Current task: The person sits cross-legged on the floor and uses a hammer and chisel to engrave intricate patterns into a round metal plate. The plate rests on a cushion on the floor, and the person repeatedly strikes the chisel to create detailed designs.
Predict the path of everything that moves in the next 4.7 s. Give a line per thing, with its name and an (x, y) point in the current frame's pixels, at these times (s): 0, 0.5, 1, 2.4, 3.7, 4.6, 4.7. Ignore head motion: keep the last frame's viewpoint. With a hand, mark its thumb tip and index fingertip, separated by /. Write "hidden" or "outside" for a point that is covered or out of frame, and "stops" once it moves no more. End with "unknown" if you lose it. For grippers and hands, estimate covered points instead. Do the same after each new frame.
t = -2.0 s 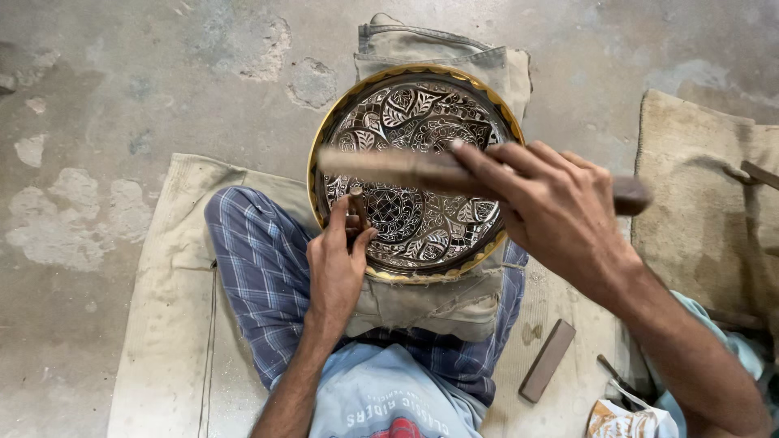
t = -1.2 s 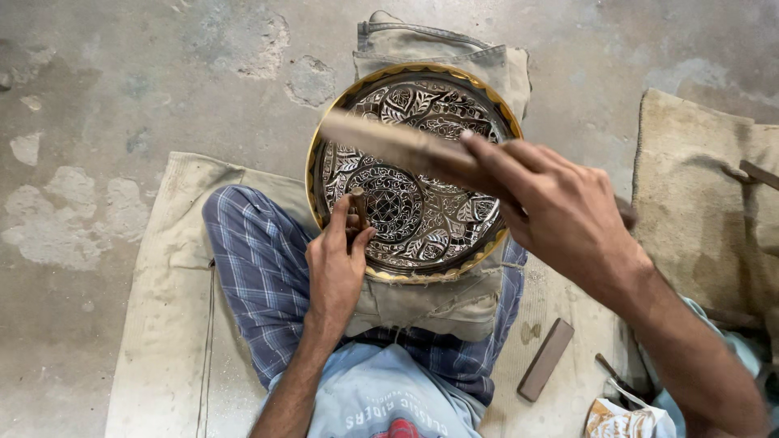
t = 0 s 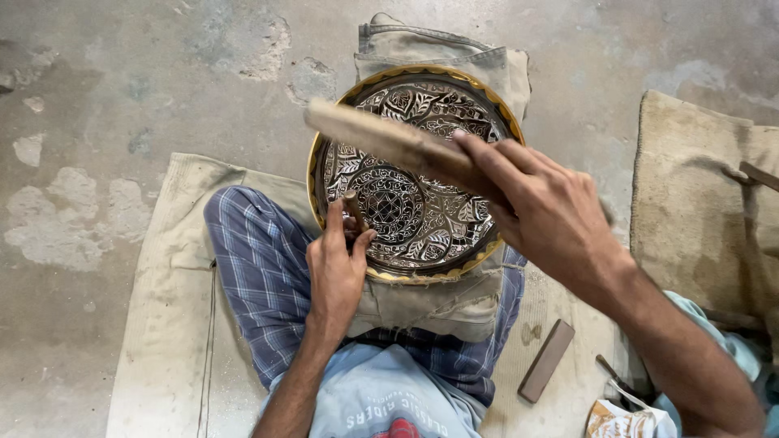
wooden mallet stick: (456, 163) (457, 161) (470, 165) (495, 189) (482, 177) (467, 167) (483, 177)
right hand: (493, 198)/(473, 139) (495, 197)/(475, 140) (509, 194)/(474, 134) (503, 195)/(448, 163) (511, 205)/(498, 152) (491, 204)/(469, 141) (492, 200)/(465, 153)

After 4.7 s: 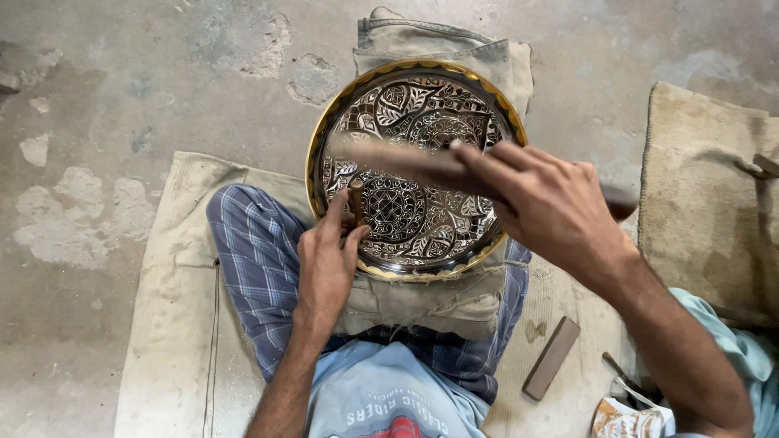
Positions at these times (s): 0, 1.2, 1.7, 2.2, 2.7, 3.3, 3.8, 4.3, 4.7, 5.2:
wooden mallet stick: (481, 174) (491, 182) (487, 183) (488, 178) (491, 177) (466, 152) (470, 167) (479, 177) (460, 144) (436, 142)
small chisel: (357, 202) (352, 205) (350, 206) (349, 208) (349, 206) (348, 205) (345, 210) (347, 211) (349, 206) (346, 214)
right hand: (491, 197)/(462, 150) (497, 189)/(458, 149) (494, 188)/(455, 150) (494, 178)/(444, 147) (491, 179)/(448, 149) (498, 180)/(464, 123) (490, 177)/(447, 139) (490, 181)/(445, 149) (499, 176)/(466, 117) (478, 180)/(453, 120)

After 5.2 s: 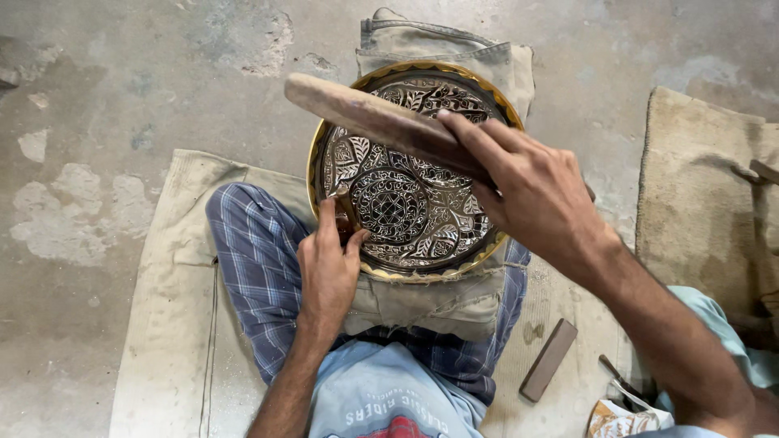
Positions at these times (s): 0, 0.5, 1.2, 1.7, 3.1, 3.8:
wooden mallet stick: (438, 140) (463, 178) (474, 183) (463, 168) (479, 172) (468, 176)
left hand: (362, 233)/(342, 199) (360, 232)/(339, 198) (361, 235)/(344, 207) (365, 230)/(338, 196) (367, 232)/(341, 214) (368, 234)/(339, 215)
right hand: (480, 179)/(455, 118) (476, 187)/(439, 143) (480, 180)/(441, 146) (486, 177)/(441, 137) (467, 181)/(424, 147) (457, 187)/(413, 148)

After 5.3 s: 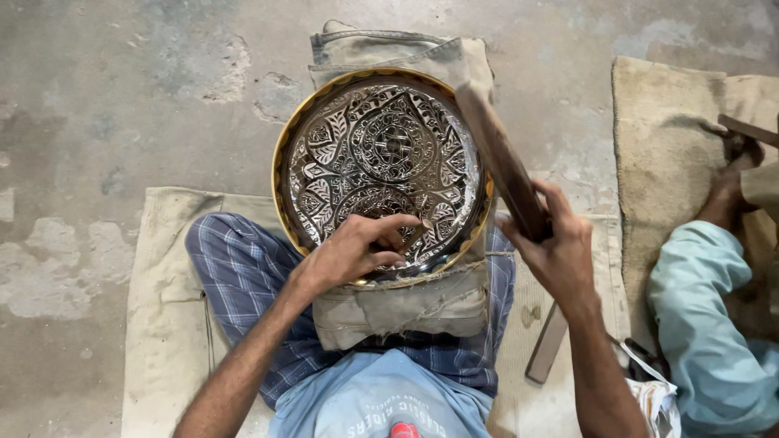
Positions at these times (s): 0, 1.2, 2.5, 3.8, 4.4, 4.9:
wooden mallet stick: (509, 170) (510, 281) (521, 288) (534, 280) (518, 283) (521, 279)
small chisel: (411, 237) (424, 253) (424, 259) (427, 239) (424, 236) (433, 247)
left hand: (402, 262)/(422, 221) (408, 265)/(437, 234) (399, 267)/(435, 247) (410, 260)/(439, 226) (408, 257)/(435, 222) (413, 262)/(443, 235)
right hand: (501, 222)/(526, 181) (521, 310)/(519, 263) (513, 318)/(533, 282) (495, 310)/(500, 312) (489, 318)/(499, 308) (495, 314)/(517, 291)

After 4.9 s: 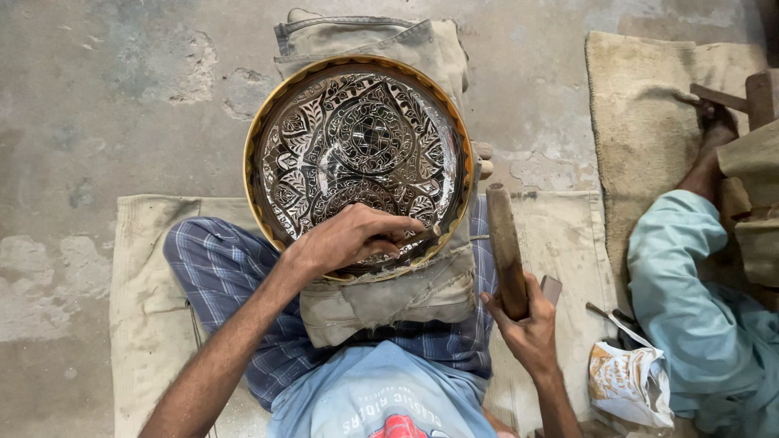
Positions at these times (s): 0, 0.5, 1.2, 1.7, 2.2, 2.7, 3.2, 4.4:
wooden mallet stick: (508, 262) (526, 263) (508, 270) (522, 287) (503, 275) (518, 266) (519, 261) (505, 265)
small chisel: (417, 237) (418, 239) (418, 244) (416, 253) (409, 219) (425, 216) (430, 220) (429, 228)
left hand: (398, 254)/(427, 224) (399, 253)/(427, 224) (397, 253)/(429, 229) (397, 258)/(430, 239) (400, 239)/(419, 205) (413, 240)/(431, 201) (419, 239)/(443, 209) (411, 245)/(438, 215)
right hand: (485, 299)/(504, 274) (503, 292)/(529, 264) (510, 297)/(522, 271) (500, 302)/(519, 282) (502, 308)/(511, 280) (512, 302)/(525, 266) (515, 297)/(531, 258) (517, 303)/(525, 258)

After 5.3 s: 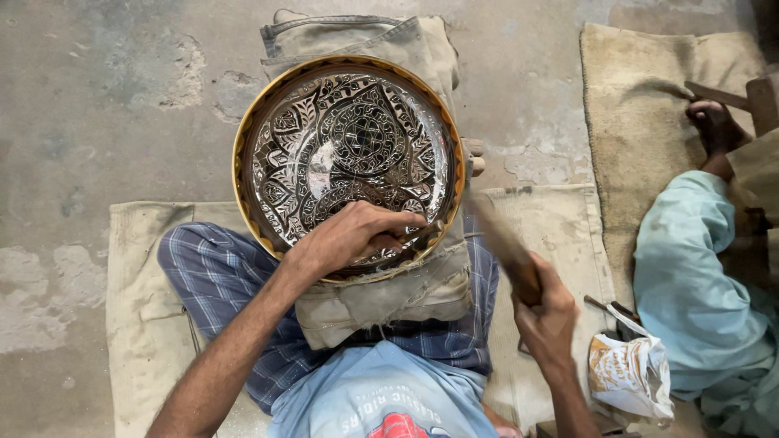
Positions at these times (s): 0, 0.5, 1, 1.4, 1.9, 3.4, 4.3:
wooden mallet stick: (509, 258) (515, 271) (498, 264) (540, 302) (533, 268) (500, 238) (487, 250)
small chisel: (420, 234) (419, 238) (406, 227) (368, 211) (353, 215) (415, 216) (413, 225)
left hand: (395, 247)/(426, 219) (393, 248)/(421, 224) (390, 239)/(417, 214) (365, 238)/(368, 197) (350, 243)/(354, 201) (399, 240)/(416, 201) (399, 242)/(423, 208)
right hand: (520, 289)/(530, 253) (507, 289)/(523, 266) (511, 297)/(518, 266) (486, 296)/(508, 292) (484, 281)/(493, 280) (499, 276)/(521, 241) (502, 283)/(505, 237)

